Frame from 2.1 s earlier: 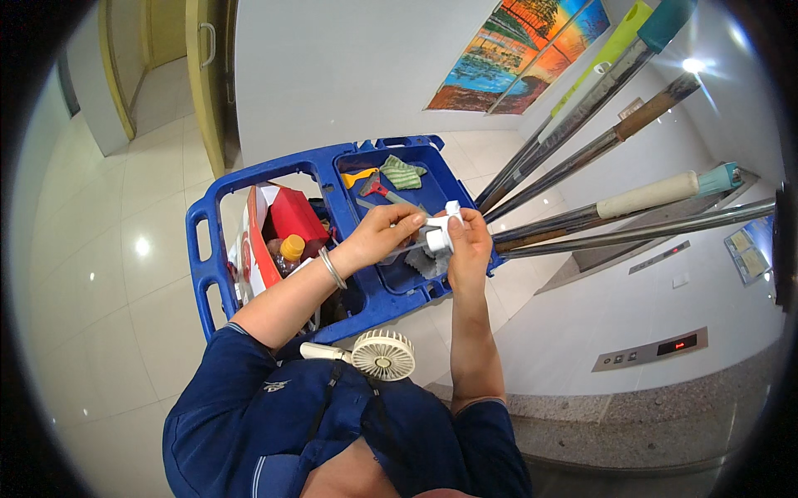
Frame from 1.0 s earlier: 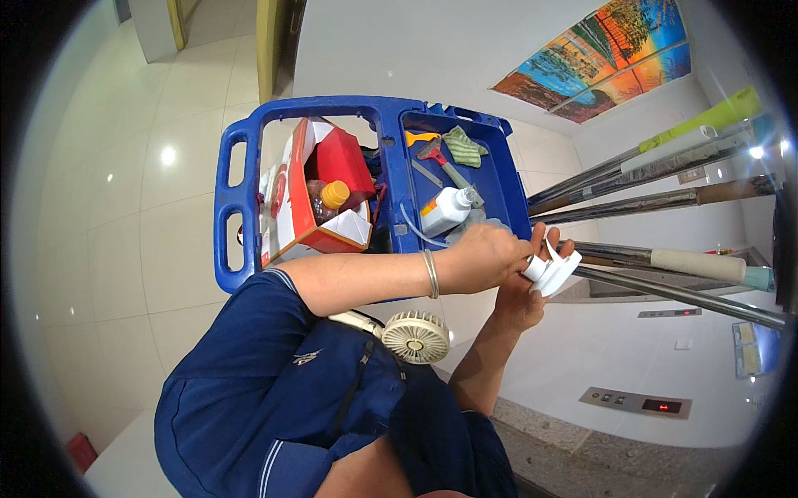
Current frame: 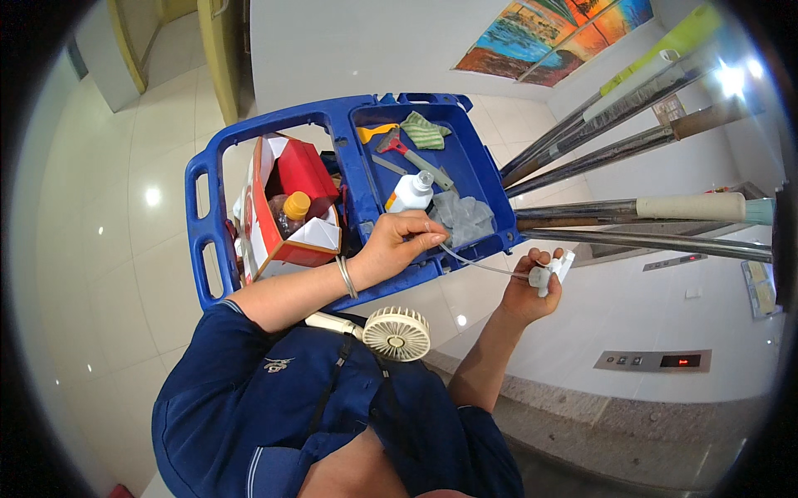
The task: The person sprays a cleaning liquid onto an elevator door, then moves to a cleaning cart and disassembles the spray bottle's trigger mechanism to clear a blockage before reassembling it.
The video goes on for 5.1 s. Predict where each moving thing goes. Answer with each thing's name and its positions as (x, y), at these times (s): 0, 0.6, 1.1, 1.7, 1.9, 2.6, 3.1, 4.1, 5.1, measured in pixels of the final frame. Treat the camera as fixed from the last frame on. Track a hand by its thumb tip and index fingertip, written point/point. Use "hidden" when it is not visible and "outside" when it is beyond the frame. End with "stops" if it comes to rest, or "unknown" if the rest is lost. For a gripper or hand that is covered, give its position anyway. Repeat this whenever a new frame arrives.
white trigger spray head with tube: (550, 273) (542, 270) (534, 253) (547, 258) (546, 256) (546, 259) (546, 250) (568, 91) (476, 147)
left hand: (442, 239)/(445, 236) (438, 236)/(440, 232) (418, 212)/(422, 216) (424, 238)/(426, 244) (425, 242)/(428, 247) (424, 242)/(427, 247) (421, 235)/(425, 237) (455, 181)/(452, 175) (435, 203)/(442, 166)
right hand: (552, 276)/(558, 251) (540, 280)/(540, 252) (522, 258)/(531, 228) (560, 258)/(543, 237) (556, 257)/(536, 248) (563, 271)/(532, 257) (567, 268)/(532, 239) (567, 66)/(542, 76) (472, 141)/(457, 138)

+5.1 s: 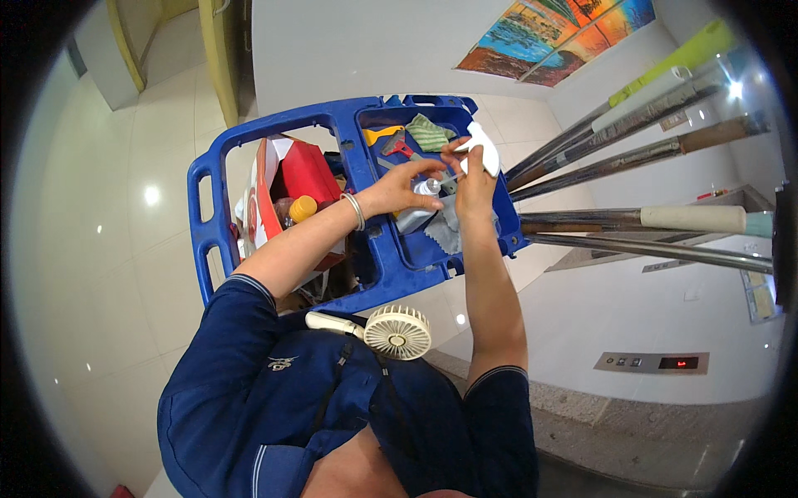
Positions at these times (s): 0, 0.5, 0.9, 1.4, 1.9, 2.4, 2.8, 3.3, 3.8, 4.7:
white trigger spray head with tube: (480, 151) (472, 168) (493, 187) (517, 195) (514, 208) (504, 221) (503, 209) (489, 185) (493, 200) (507, 218)
white bottle with orange label: (418, 208) (431, 208) (436, 215) (453, 225) (435, 243) (422, 262) (430, 243) (421, 245) (424, 250) (442, 253)
left hand: (440, 206)/(446, 169) (463, 214)/(454, 178) (449, 235)/(451, 200) (474, 249)/(473, 208) (461, 264)/(469, 226) (435, 265)/(456, 254) (457, 268)/(466, 225) (444, 248)/(455, 218) (447, 259)/(456, 227) (464, 282)/(469, 243)
right hand: (476, 145)/(462, 141) (469, 183)/(464, 170) (485, 200)/(478, 187) (504, 203)/(508, 194) (505, 227)/(495, 207) (499, 248)/(488, 206) (503, 223)/(494, 200) (513, 217)/(505, 193) (482, 221)/(499, 190) (488, 224)/(509, 205)

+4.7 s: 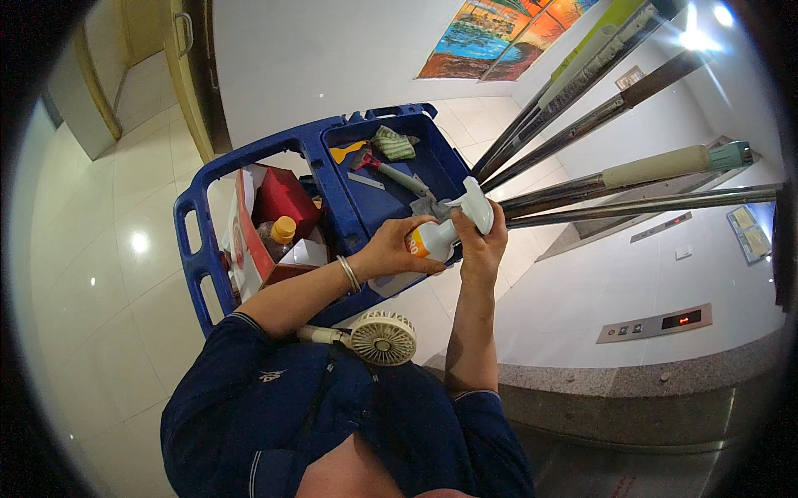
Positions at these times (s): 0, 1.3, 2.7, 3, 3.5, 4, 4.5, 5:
white trigger spray head with tube: (474, 207) (485, 226) (477, 242) (469, 240) (463, 244) (477, 252) (486, 256) (472, 255)
white bottle with orange label: (416, 250) (431, 252) (420, 264) (416, 267) (414, 272) (418, 276) (424, 280) (423, 287)
left hand: (442, 274)/(442, 238) (442, 280)/(442, 225) (450, 232)/(464, 199) (459, 221)/(456, 215) (454, 229)/(454, 219) (445, 229)/(451, 200) (436, 229)/(443, 206) (466, 262)/(476, 236)
right hand: (455, 215)/(474, 195) (460, 215)/(462, 212) (447, 248)/(452, 223) (435, 250)/(443, 214) (434, 255)/(437, 228) (450, 264)/(453, 249) (461, 270)/(464, 263) (451, 277)/(452, 243)

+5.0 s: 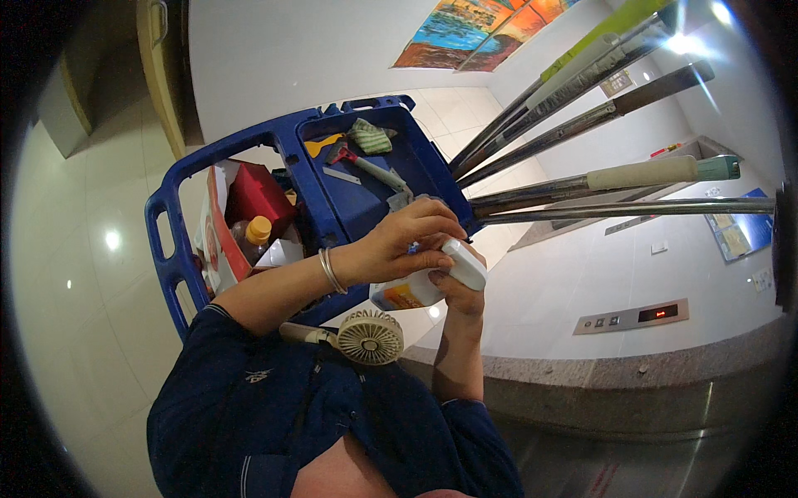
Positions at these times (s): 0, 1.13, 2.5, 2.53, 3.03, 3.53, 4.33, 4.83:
white trigger spray head with tube: (463, 264) (489, 269) (388, 160) stops
white bottle with orange label: (407, 290) (417, 287) (364, 201) stops
blue cleaning cart: (307, 202) (307, 202) (307, 202) (307, 202) (307, 202) (307, 202) (282, 213) (271, 210)
left hand: (451, 266)/(462, 239) (406, 251)/(412, 207) (295, 221)/(296, 221) (295, 220)/(295, 221) (302, 226)/(296, 231) (244, 235)/(242, 231) (153, 244)/(140, 231) (160, 258)/(141, 250)
right hand: (435, 279)/(436, 244) (465, 261)/(462, 264) (357, 192)/(375, 169) (360, 198)/(379, 173) (527, 315)/(546, 306) (593, 325)/(608, 312) (580, 327)/(597, 320) (574, 321)/(585, 311)

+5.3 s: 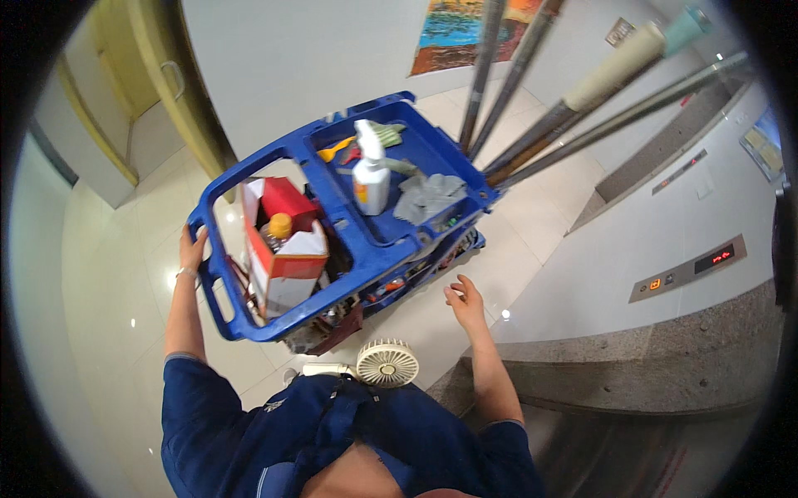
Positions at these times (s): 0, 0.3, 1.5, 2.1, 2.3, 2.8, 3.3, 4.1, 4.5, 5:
left hand: (205, 230)/(189, 222) (219, 220)/(200, 208) (228, 204)/(234, 189) (226, 201)/(231, 184) (227, 200)/(232, 183) (227, 195)/(230, 186) (228, 190)/(227, 204) (229, 191)/(237, 191) (233, 195)/(242, 192) (237, 198)/(247, 192)
right hand: (449, 289)/(462, 274) (373, 272)/(408, 260) (374, 288)/(393, 301) (361, 290)/(383, 292) (358, 291)/(380, 291) (351, 286)/(384, 287) (349, 285)/(380, 279) (358, 284)/(384, 280) (333, 302)/(370, 310) (345, 315)/(377, 320)

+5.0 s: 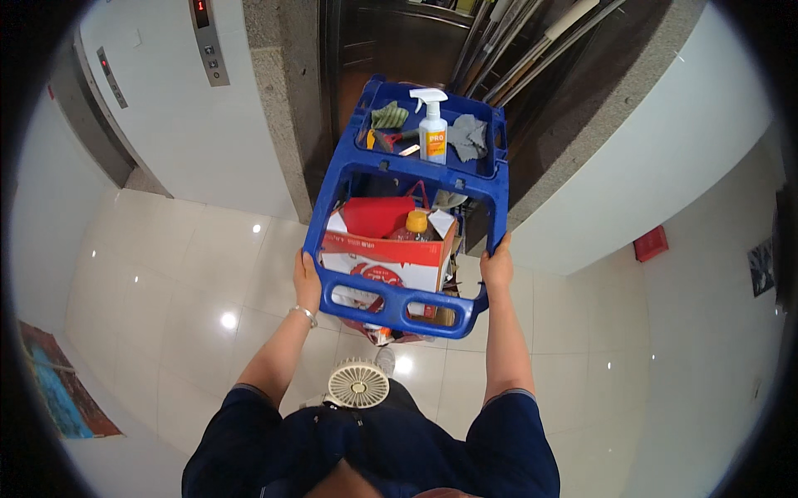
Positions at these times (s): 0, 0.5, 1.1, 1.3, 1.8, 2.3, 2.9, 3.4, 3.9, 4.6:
blue cleaning cart: (414, 184) (409, 186) (405, 193) (406, 189) (410, 183) (401, 191) (346, 174) (304, 282) (328, 289) (328, 289)
left hand: (306, 256)/(303, 248) (302, 247)/(301, 241) (314, 260)/(311, 250) (316, 255)/(312, 247) (311, 253)/(312, 247) (330, 248)/(328, 243) (284, 246)/(285, 243) (224, 254)/(227, 253) (260, 176)/(261, 179) (295, 201)/(302, 202)
right hand: (486, 254)/(511, 233) (480, 249)/(507, 230) (491, 257)/(517, 238) (491, 255)/(518, 236) (486, 256)/(515, 238) (493, 255)/(520, 237) (415, 233)/(440, 214) (341, 291)/(369, 293) (326, 378)/(349, 397) (267, 313)/(265, 328)

